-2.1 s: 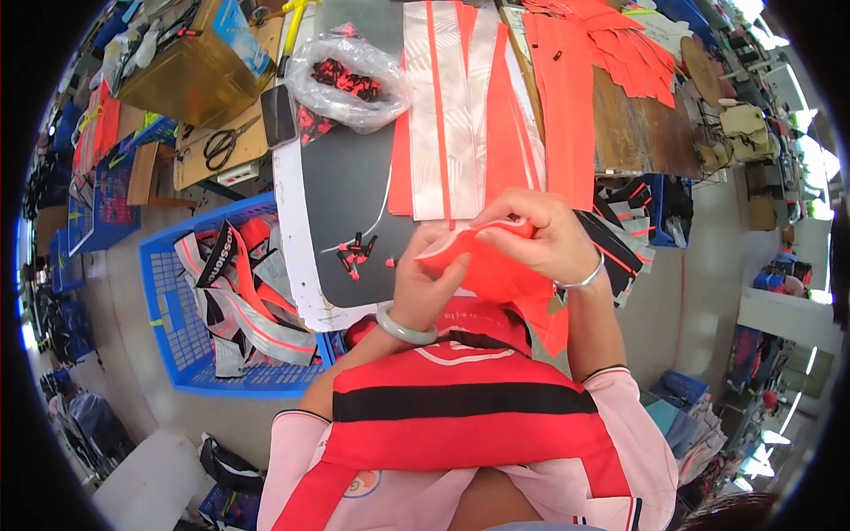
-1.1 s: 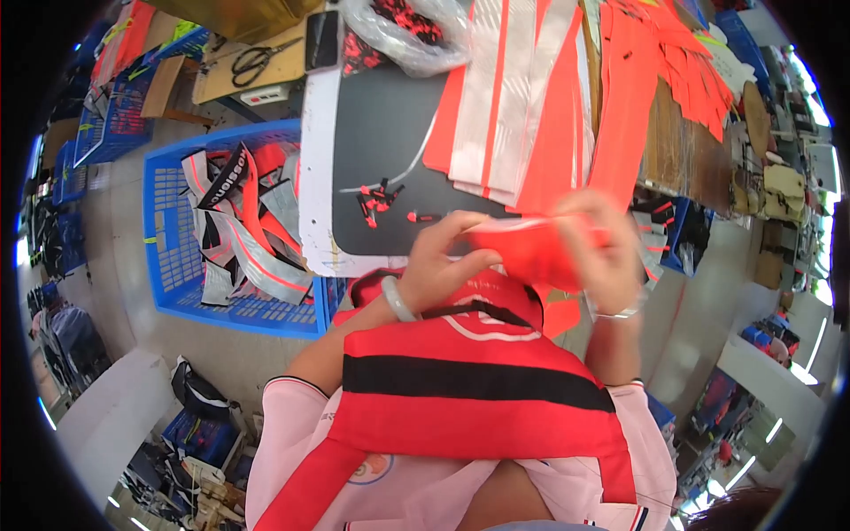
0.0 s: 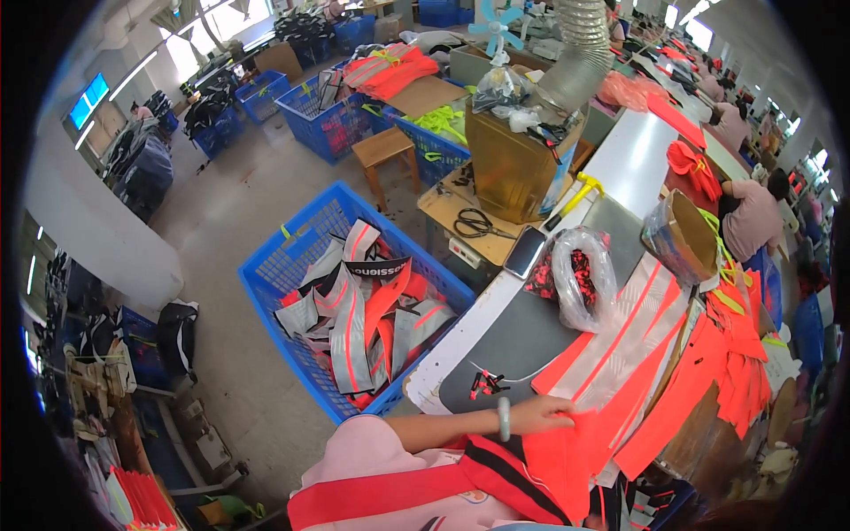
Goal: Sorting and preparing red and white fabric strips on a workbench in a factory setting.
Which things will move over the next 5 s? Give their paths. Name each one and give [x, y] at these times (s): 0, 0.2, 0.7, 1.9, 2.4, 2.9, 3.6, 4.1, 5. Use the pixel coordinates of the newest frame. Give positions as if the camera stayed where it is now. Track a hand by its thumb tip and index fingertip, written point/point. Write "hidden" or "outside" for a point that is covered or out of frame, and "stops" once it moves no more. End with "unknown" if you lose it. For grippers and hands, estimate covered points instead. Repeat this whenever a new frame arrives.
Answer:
orange fabric zipper strip: [564, 458] [573, 477] [571, 480] [556, 449] [557, 463] [535, 444] [556, 451] [538, 451] [534, 452]
red and black zipper slider: [505, 413] [505, 413] [505, 413] [505, 413] [508, 408] [531, 400] [553, 425] [545, 433] [548, 433]
left hand: [568, 428]/[574, 420] [587, 460]/[595, 454] [564, 470]/[567, 462] [557, 425]/[557, 426] [498, 403]/[497, 399] [514, 401]/[524, 404] [522, 425]/[536, 418] [529, 431]/[536, 427] [534, 431]/[548, 415]
right hand: [631, 481]/[630, 473] [593, 454]/[596, 442] [574, 461]/[577, 468] [565, 432]/[567, 425] [567, 452]/[573, 446] [541, 436]/[539, 429] [562, 440]/[561, 433] [542, 445]/[543, 448] [542, 446]/[552, 442]

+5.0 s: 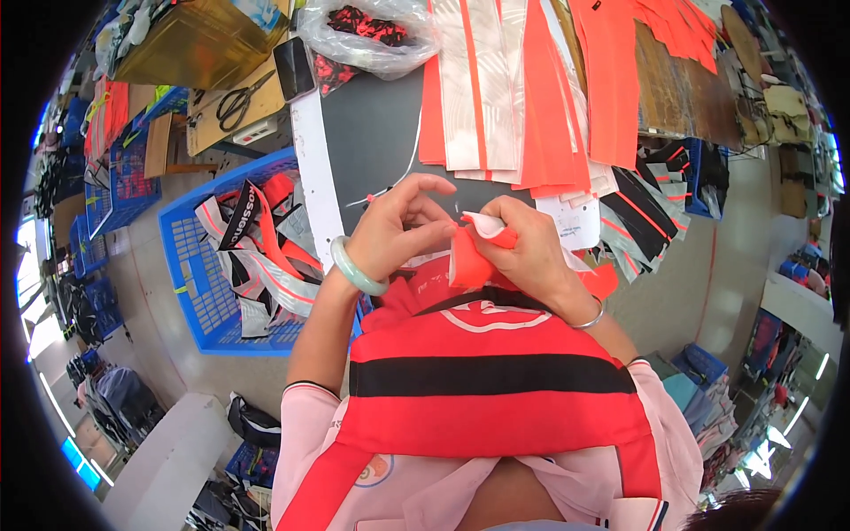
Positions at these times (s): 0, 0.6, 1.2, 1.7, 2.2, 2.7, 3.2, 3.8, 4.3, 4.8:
orange fabric zipper strip: [475, 250] [496, 234] [507, 228] [510, 245] [538, 237] [540, 247] [541, 254] [549, 259] [560, 259] [560, 257]
red and black zipper slider: [460, 224] [480, 208] [476, 216] [483, 235] [500, 239] [518, 244] [513, 246] [523, 254] [531, 256] [529, 259]
left hand: [448, 230]/[448, 195] [470, 211]/[470, 199] [478, 231]/[476, 211] [467, 241]/[486, 222] [491, 238]/[513, 218] [512, 253]/[514, 236] [516, 254]/[514, 238] [527, 265]/[524, 247] [534, 267]/[531, 254] [533, 270]/[531, 255]
right hand: [478, 235]/[487, 219] [495, 211]/[503, 204] [497, 225]/[501, 211] [499, 246]/[509, 243] [521, 238]/[515, 224] [523, 242]/[516, 233] [521, 247]/[518, 239] [529, 259]/[525, 248] [537, 260]/[529, 250] [542, 257]/[533, 249]

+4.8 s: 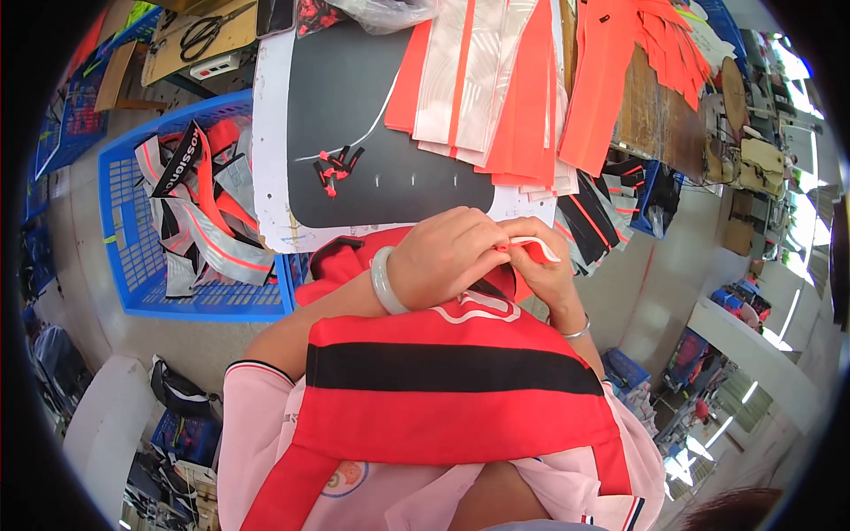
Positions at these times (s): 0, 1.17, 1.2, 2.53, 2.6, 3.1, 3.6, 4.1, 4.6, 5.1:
orange fabric zipper strip: [529, 250] [525, 267] [525, 267] [533, 252] [531, 248] [523, 267] [508, 252] [487, 250] [483, 254] [476, 251]
red and black zipper slider: [502, 247] [503, 257] [504, 257] [504, 244] [503, 240] [497, 255] [485, 241] [472, 233] [466, 229] [461, 221]
left hand: [500, 259]/[502, 243] [498, 268]/[500, 251] [499, 269]/[500, 252] [505, 255]/[502, 242] [503, 251]/[499, 238] [495, 264]/[496, 251] [476, 249]/[481, 239] [467, 245]/[470, 232] [458, 239]/[459, 229] [449, 224]/[455, 217]
right hand: [507, 246]/[500, 237] [502, 258]/[497, 247] [503, 259]/[497, 248] [505, 252]/[500, 242] [505, 248]/[499, 238] [494, 259]/[490, 245] [492, 252]/[490, 237] [483, 251]/[485, 236] [481, 253]/[491, 241] [476, 248]/[488, 240]

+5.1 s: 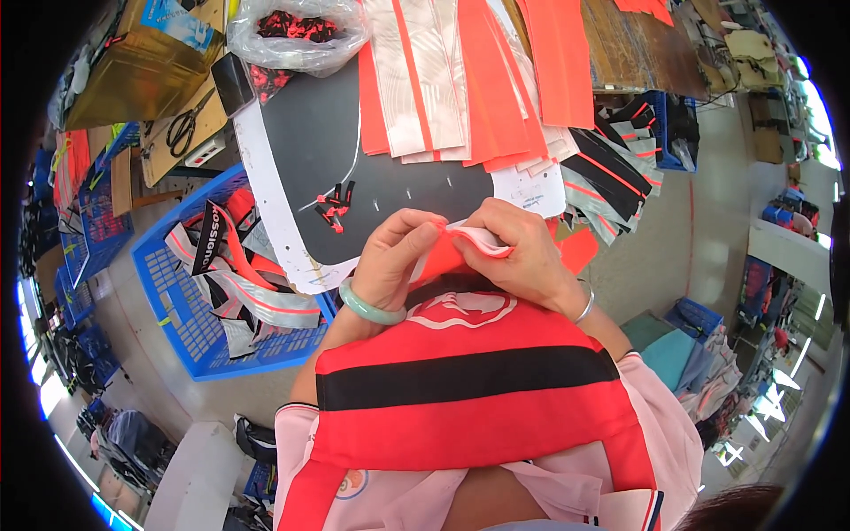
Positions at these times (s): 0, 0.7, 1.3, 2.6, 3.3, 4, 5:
orange fabric zipper strip: [462, 247] [478, 241] [467, 241] [473, 237] [473, 235] [490, 223] [491, 224]
red and black zipper slider: [440, 223] [456, 226] [455, 220] [437, 206] [456, 215] [454, 216] [472, 218]
left hand: [427, 230]/[434, 221] [454, 242]/[453, 216] [446, 220]/[451, 214] [428, 208]/[435, 204] [443, 221]/[446, 218] [436, 227]/[449, 200] [455, 221]/[471, 195]
right hand: [460, 244]/[470, 232] [472, 236]/[475, 226] [467, 234]/[472, 225] [472, 232]/[476, 226] [469, 232]/[474, 222] [477, 229]/[473, 219] [484, 220]/[488, 209]

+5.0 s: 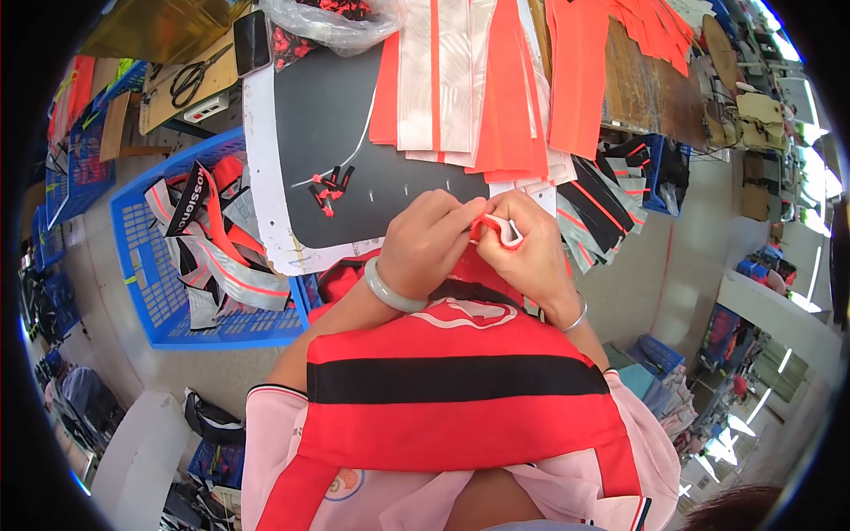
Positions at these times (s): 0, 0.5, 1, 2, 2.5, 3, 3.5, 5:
orange fabric zipper strip: [494, 232] [513, 240] [527, 251] [529, 257] [527, 256] [531, 250] [526, 254] [505, 267]
red and black zipper slider: [477, 223] [489, 233] [502, 243] hidden hidden [503, 246] [500, 246] [483, 258]
left hand: [459, 223]/[482, 200] [475, 237]/[496, 214] [500, 254]/[503, 234] [499, 261]/[498, 240] [498, 264]/[501, 246] [501, 255]/[498, 242] [503, 260]/[501, 244] [483, 266]/[487, 254]
right hand: [487, 228]/[493, 218] [504, 236]/[503, 225] [507, 247]/[501, 237] [505, 247]/[502, 242] [504, 252]/[501, 244] [506, 250]/[499, 240] [504, 253]/[501, 243] [489, 265]/[488, 248]

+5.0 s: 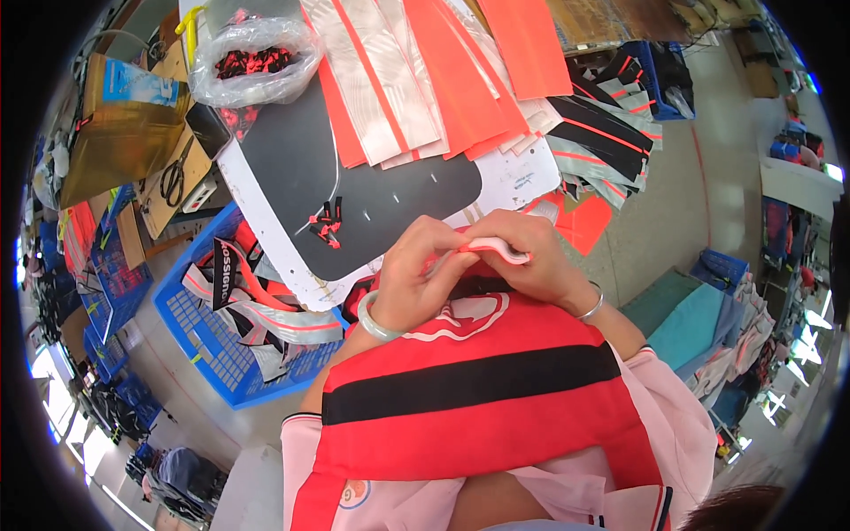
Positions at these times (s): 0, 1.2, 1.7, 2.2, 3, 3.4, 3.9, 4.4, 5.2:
orange fabric zipper strip: [491, 250] [435, 186] [515, 13] outside [526, 4] outside [511, 3] stops
red and black zipper slider: [464, 248] [452, 212] outside outside outside outside outside stops
silver-white fabric strip with orange center stripe: [372, 73] [372, 73] [372, 73] [372, 73] [372, 73] [372, 73] [372, 73] [372, 73] [363, 98]
left hand: [469, 256]/[465, 243] [383, 175]/[383, 175] [389, 202]/[383, 179] [404, 204]/[398, 183] [406, 207]/[407, 194] [411, 206]/[410, 191] [411, 204]/[409, 191] [410, 206]/[409, 194] [396, 201]/[391, 177]
right hand: [476, 252]/[466, 236] [498, 217]/[499, 204] [528, 7]/[527, 1] [501, 64]/[527, 34] [535, 34]/[563, 20] [540, 28]/[551, 20] [543, 28]/[555, 14] [419, 114]/[429, 101] [454, 142]/[446, 160]

